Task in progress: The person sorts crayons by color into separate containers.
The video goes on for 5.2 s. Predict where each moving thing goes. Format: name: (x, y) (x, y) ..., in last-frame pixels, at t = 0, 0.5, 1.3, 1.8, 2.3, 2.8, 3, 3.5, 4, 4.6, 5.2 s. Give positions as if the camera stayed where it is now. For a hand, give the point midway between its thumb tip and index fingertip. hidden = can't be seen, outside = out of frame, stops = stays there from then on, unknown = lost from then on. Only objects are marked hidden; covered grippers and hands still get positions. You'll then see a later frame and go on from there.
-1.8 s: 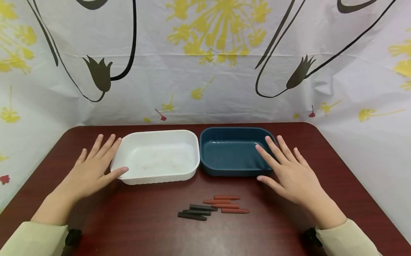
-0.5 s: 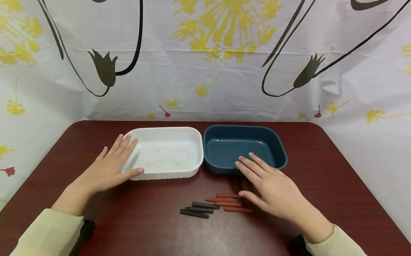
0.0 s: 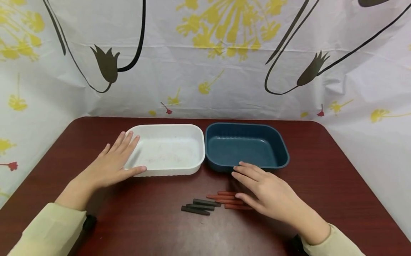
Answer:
red crayon: (228, 193) (228, 193) (228, 193) (230, 193) (230, 193) (231, 194) (230, 195) (224, 194) (217, 193) (208, 183) (199, 165)
right hand: (237, 184) (233, 192) (236, 195) (236, 197) (237, 198) (240, 198) (237, 198) (231, 198) (223, 196) (215, 186) (206, 168)

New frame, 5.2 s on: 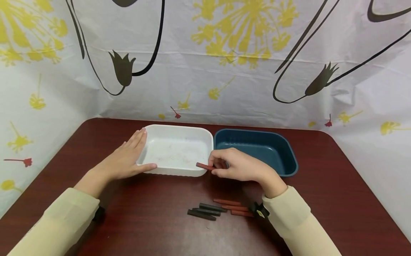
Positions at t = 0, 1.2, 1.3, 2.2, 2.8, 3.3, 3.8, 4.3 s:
red crayon: (208, 168) (192, 152) (192, 152) (193, 161) stops
right hand: (215, 171) (200, 155) (199, 155) (204, 150) (208, 152) (209, 157) (213, 162) (217, 164)

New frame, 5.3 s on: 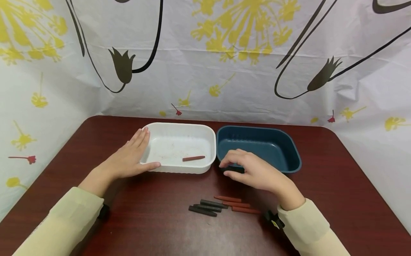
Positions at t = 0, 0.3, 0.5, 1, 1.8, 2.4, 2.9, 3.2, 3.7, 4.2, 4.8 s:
red crayon: (228, 198) (228, 198) (228, 198) (228, 198) (224, 198) (224, 199) (224, 199) (224, 199) (223, 199) (221, 198) (214, 193)
right hand: (225, 172) (228, 177) (227, 180) (227, 188) (228, 198) (229, 201) (229, 201) (229, 201) (228, 200) (225, 198) (218, 194)

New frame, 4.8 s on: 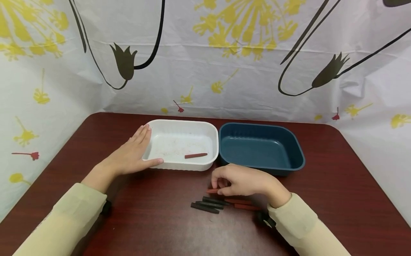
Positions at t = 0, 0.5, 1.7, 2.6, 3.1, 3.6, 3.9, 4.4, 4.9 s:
red crayon: (217, 191) (212, 187) (200, 166) (194, 154) (191, 151) (199, 160) stops
right hand: (221, 192) (216, 189) (206, 168) (199, 157) (195, 153) (195, 150) (196, 150) (199, 151) (204, 151)

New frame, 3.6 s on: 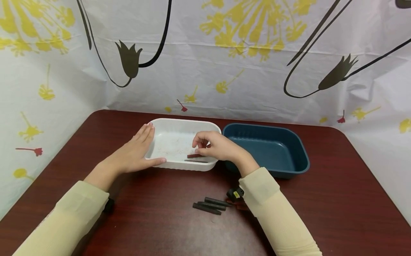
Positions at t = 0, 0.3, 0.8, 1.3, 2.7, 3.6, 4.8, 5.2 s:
right hand: (198, 150) (199, 150) (202, 151) (207, 152) (228, 161) (240, 172) (244, 196) (244, 201)

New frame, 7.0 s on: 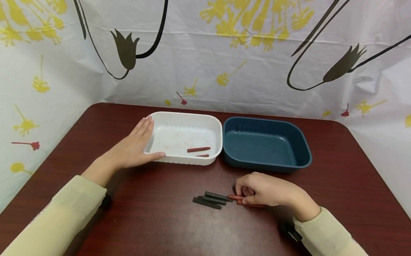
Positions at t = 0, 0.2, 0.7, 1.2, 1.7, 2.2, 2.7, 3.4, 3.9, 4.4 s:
red crayon: (239, 198) (239, 196) (236, 192) (230, 188) (225, 184) (221, 182) (218, 177) (213, 168) (211, 161) (207, 150)
right hand: (246, 202) (245, 199) (240, 194) (234, 191) (230, 186) (226, 184) (223, 179) (219, 170) (217, 162) (213, 152)

